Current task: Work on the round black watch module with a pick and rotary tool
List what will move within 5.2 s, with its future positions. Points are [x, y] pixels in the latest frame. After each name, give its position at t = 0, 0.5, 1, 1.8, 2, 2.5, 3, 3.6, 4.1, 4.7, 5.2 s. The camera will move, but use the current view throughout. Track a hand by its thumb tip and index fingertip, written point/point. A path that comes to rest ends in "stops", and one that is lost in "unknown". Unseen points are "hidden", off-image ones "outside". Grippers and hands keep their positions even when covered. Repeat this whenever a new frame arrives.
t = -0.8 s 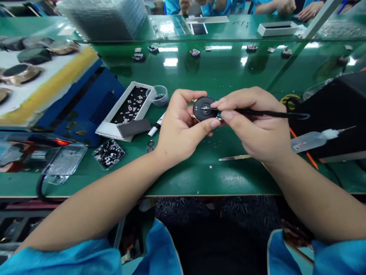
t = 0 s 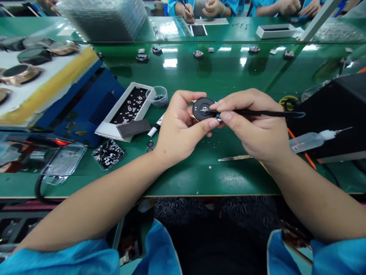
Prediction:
black tweezers-like pick: [255, 113] [254, 111] [255, 110] [257, 107] [262, 108] [255, 108] [254, 109] [254, 110] [258, 110] [256, 110] [254, 111]
left hand: [219, 129]/[203, 99] [220, 129]/[204, 98] [217, 130]/[207, 95] [220, 128]/[212, 94] [220, 129]/[213, 94] [219, 130]/[213, 99] [218, 131]/[216, 100] [216, 130]/[216, 100] [216, 130]/[216, 99] [215, 130]/[216, 99] [221, 129]/[212, 98]

